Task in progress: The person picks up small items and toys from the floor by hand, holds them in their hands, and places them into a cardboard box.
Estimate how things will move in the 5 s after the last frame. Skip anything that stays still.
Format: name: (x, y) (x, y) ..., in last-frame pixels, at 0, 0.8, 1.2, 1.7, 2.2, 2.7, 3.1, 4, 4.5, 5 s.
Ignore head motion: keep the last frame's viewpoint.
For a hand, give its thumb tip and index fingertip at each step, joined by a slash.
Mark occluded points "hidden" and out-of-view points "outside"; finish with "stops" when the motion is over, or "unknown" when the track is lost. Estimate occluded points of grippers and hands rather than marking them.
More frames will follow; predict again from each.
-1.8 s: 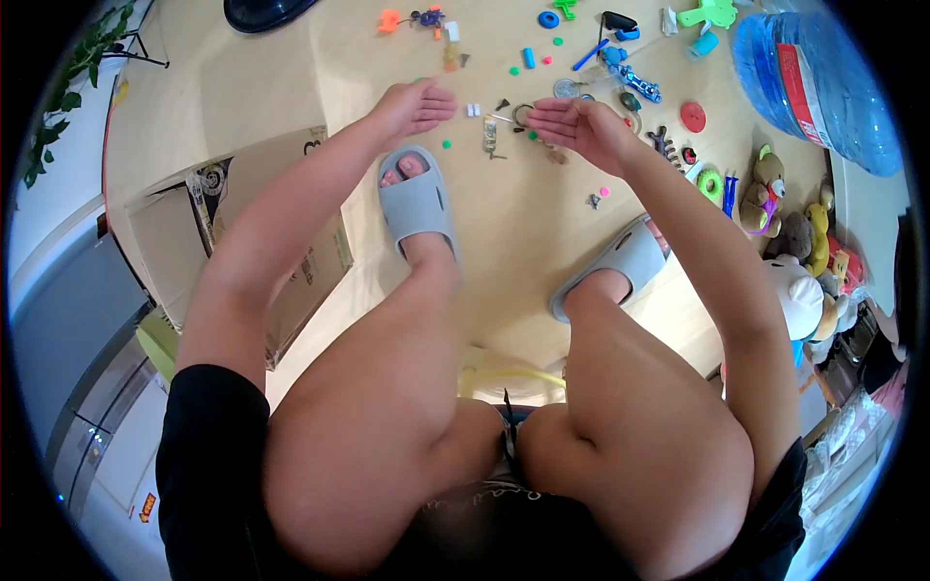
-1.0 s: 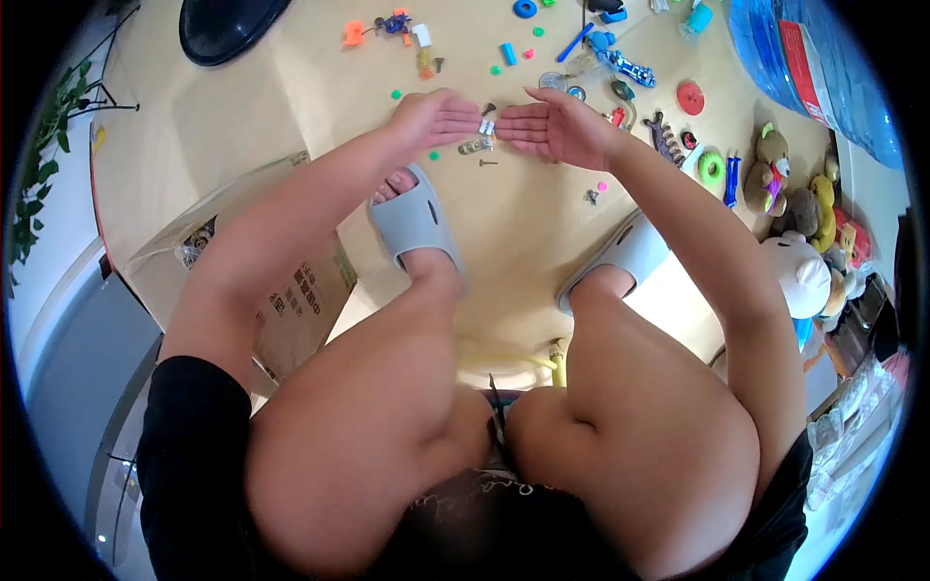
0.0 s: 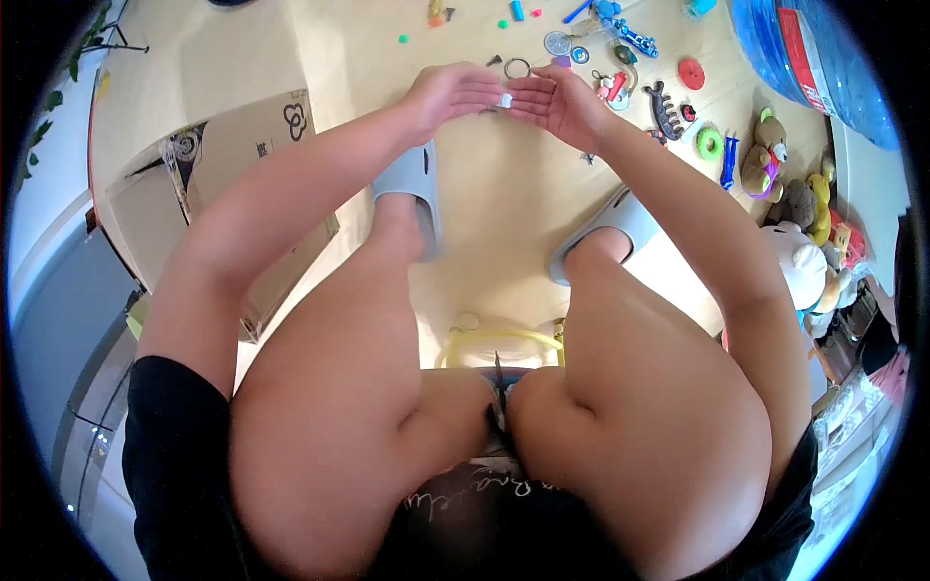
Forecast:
small white plastic clip: (504, 100) (488, 180) (486, 240) (464, 292) (378, 358) (295, 434) (253, 410) (202, 352) hidden hidden
left hand: (474, 66)/(494, 79) (473, 110)/(498, 122) (469, 149)/(497, 163) (447, 191)/(472, 204) (335, 248)/(384, 246) (271, 330)/(308, 304) (227, 392)/(244, 354) (195, 390)/(214, 326) (183, 396)/(175, 335) (277, 221)/(314, 185)
right hand: (536, 67)/(511, 83) (537, 130)/(506, 148) (543, 169)/(510, 182) (530, 200)/(496, 212) (455, 258)/(414, 271) (373, 325)/(336, 320) (299, 379)/(269, 366) (205, 336)/(214, 335) (197, 310)/(201, 329) (391, 168)/(346, 203)

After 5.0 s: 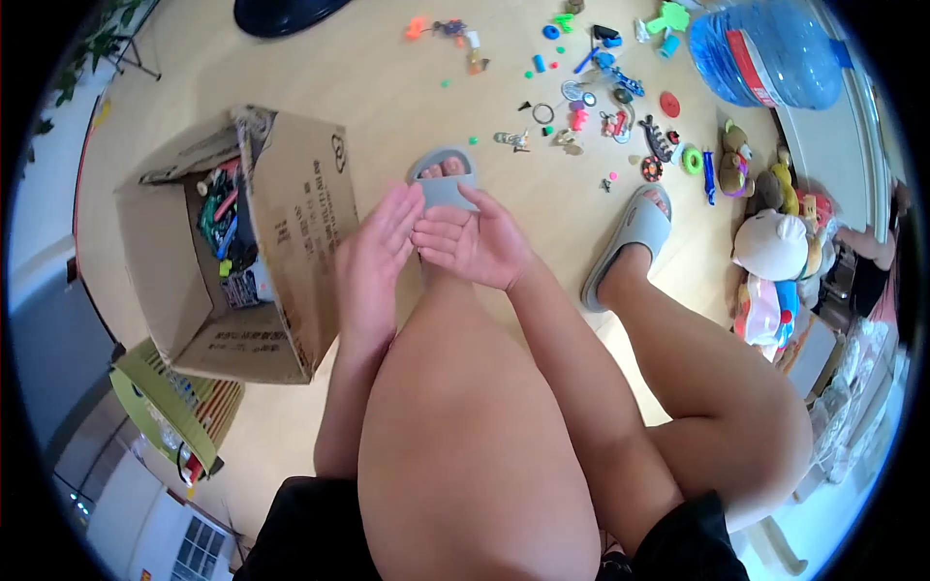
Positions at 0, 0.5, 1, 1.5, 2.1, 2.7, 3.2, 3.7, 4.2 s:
small shiny printed strip: (510, 139) (510, 139) (510, 139) (532, 137) (525, 126) (482, 111) (407, 199) (267, 312) (233, 332)
left hand: (373, 211)/(399, 190) (437, 113)/(464, 123) (470, 110)/(485, 125) (474, 104)/(492, 123) (479, 96)/(500, 115) (393, 117)/(440, 98) (285, 248)/(353, 176) (219, 355)/(243, 288) (202, 372)/(225, 309)
right hand: (467, 184)/(430, 212) (538, 154)/(503, 161) (565, 107)/(545, 127) (534, 94)/(516, 117) (554, 90)/(523, 102) (534, 102)/(494, 83) (522, 144)/(423, 143) (315, 279)/(244, 268) (258, 337)/(219, 293)

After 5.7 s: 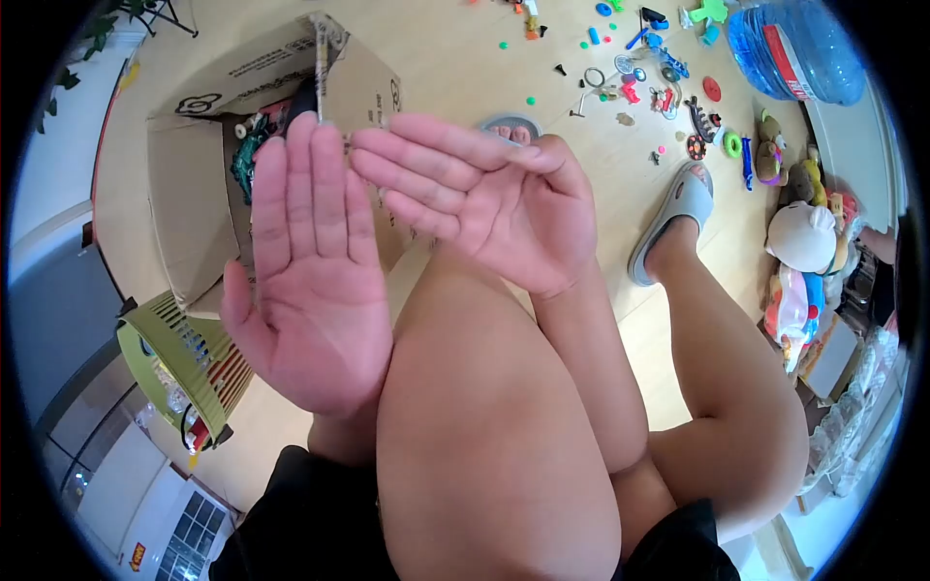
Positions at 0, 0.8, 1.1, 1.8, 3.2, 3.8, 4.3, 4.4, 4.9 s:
thin brown screw: (577, 113) (577, 113) (577, 113) (577, 113) (556, 119) (526, 78) (333, 125) (290, 159) (269, 190)
left hand: (220, 265)/(272, 144) (524, 52)/(534, 65) (541, 75)/(540, 92) (550, 78)/(559, 97) (538, 66)/(547, 99) (478, 64)/(486, 68) (260, 223)/(277, 153) (258, 257)/(257, 184) (212, 273)/(258, 213)
right hand: (519, 135)/(394, 124) (644, 160)/(616, 141) (634, 137)/(604, 128) (621, 104)/(595, 114) (602, 101)/(570, 110) (598, 38)/(542, 65) (451, 4)/(358, 80) (376, 48)/(304, 125) (329, 120)/(286, 157)

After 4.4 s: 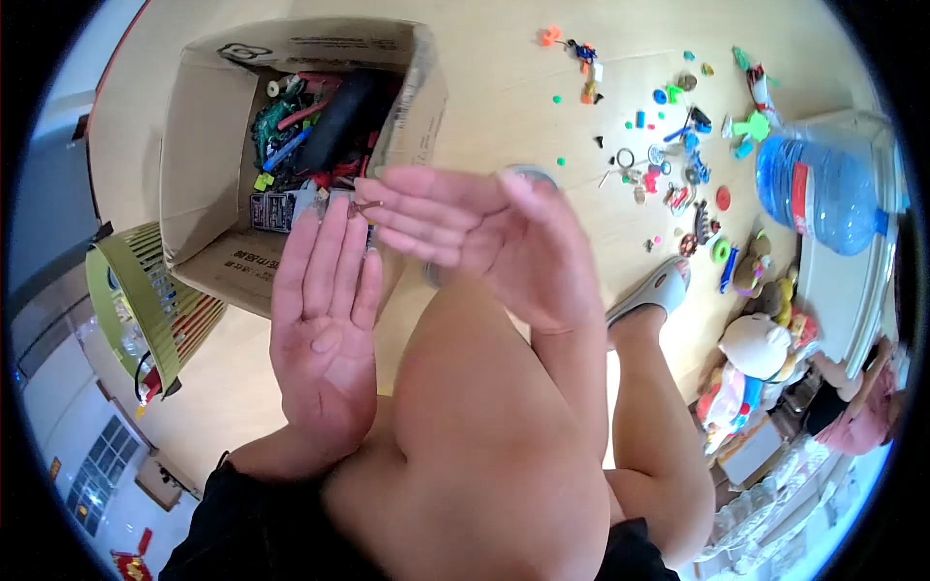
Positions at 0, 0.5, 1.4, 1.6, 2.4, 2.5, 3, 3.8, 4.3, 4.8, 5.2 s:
thin brown screw: (365, 205) (318, 206) hidden hidden hidden hidden hidden hidden hidden hidden hidden
small green bead: (561, 161) (561, 161) (561, 161) (561, 161) (561, 161) (561, 161) (561, 161) (561, 161) (561, 161) (559, 165) (587, 172)
left hand: (328, 316)/(315, 208) (236, 275)/(291, 215) (314, 372)/(339, 225) (491, 340)/(497, 230) (598, 130)/(594, 137) (569, 119)/(568, 129) (560, 119)/(556, 142) (556, 118)/(554, 146) (550, 119)/(553, 147) (556, 127)/(554, 152) (588, 138)/(584, 160)
right hand: (512, 159)/(392, 177) (437, 208)/(347, 181) (567, 303)/(456, 237) (601, 303)/(546, 247) (627, 238)/(598, 212) (623, 233)/(593, 209) (628, 199)/(593, 181) (617, 167)/(582, 163) (606, 161)/(573, 162) (596, 162)/(572, 163) (620, 175)/(598, 170)

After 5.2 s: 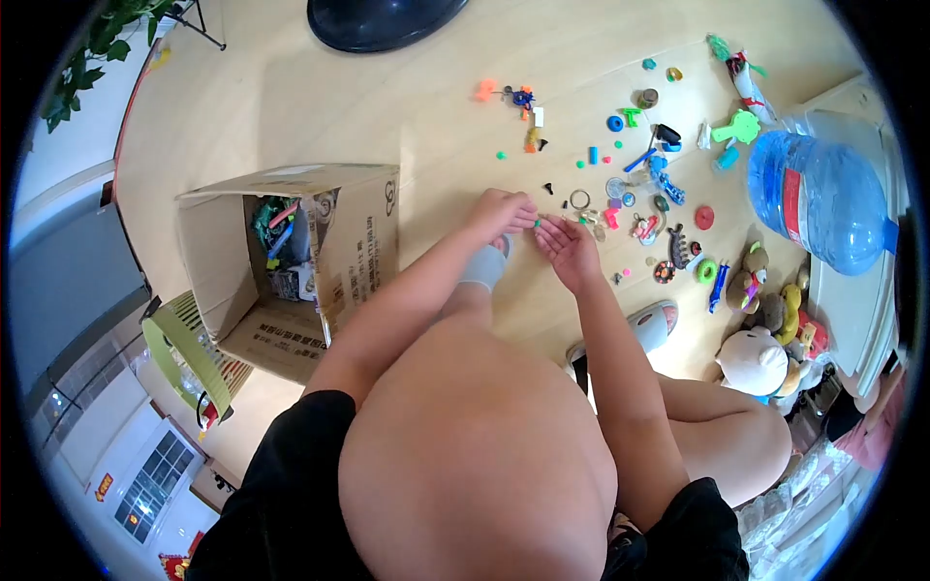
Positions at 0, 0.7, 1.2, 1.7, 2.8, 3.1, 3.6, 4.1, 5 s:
small green bead: (538, 222) (532, 248) (523, 286) (320, 398) hidden hidden hidden hidden hidden
left hand: (527, 195)/(532, 212) (549, 214)/(551, 227) (460, 276)/(502, 251) (273, 407)/(295, 369) (292, 443)/(309, 408) (407, 414)/(450, 390) (488, 285)/(488, 259) (499, 219)/(500, 220) (537, 161)/(548, 173)
right hand: (570, 221)/(549, 218) (594, 250)/(567, 240) (593, 288)/(546, 268) (357, 419)/(334, 381) (399, 451)/(341, 441) (537, 362)/(492, 386) (525, 289)/(486, 267) (572, 255)/(558, 231) (594, 207)/(573, 196)

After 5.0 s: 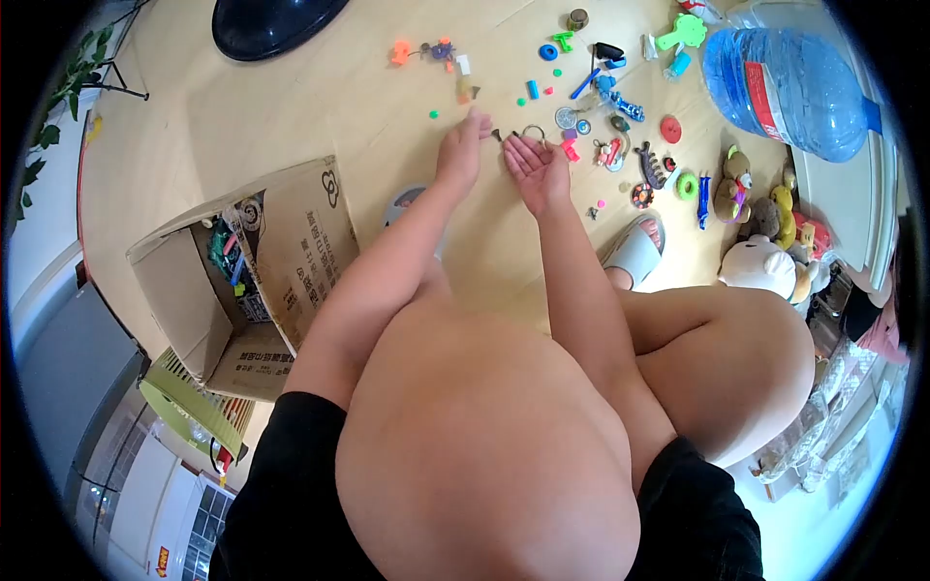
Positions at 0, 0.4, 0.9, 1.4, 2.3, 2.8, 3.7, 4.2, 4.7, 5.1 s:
short black screw: (497, 135) (506, 136) (478, 161) (444, 166) (296, 193) hidden hidden hidden hidden hidden
left hand: (470, 108)/(488, 120) (478, 109)/(501, 132) (460, 136)/(474, 158) (391, 149)/(429, 164) (195, 270)/(257, 204) (168, 405)/(176, 338) (402, 160)/(435, 160) (438, 115)/(444, 122) (409, 67)/(436, 78) (429, 70)/(452, 88)
right hand: (547, 143)/(522, 137) (541, 138)/(517, 137) (511, 137)/(493, 156) (475, 126)/(459, 157) (375, 109)/(309, 165) (287, 217)/(264, 225) (511, 150)/(487, 136) (539, 115)/(513, 101) (522, 66)/(494, 74) (496, 76)/(467, 88)

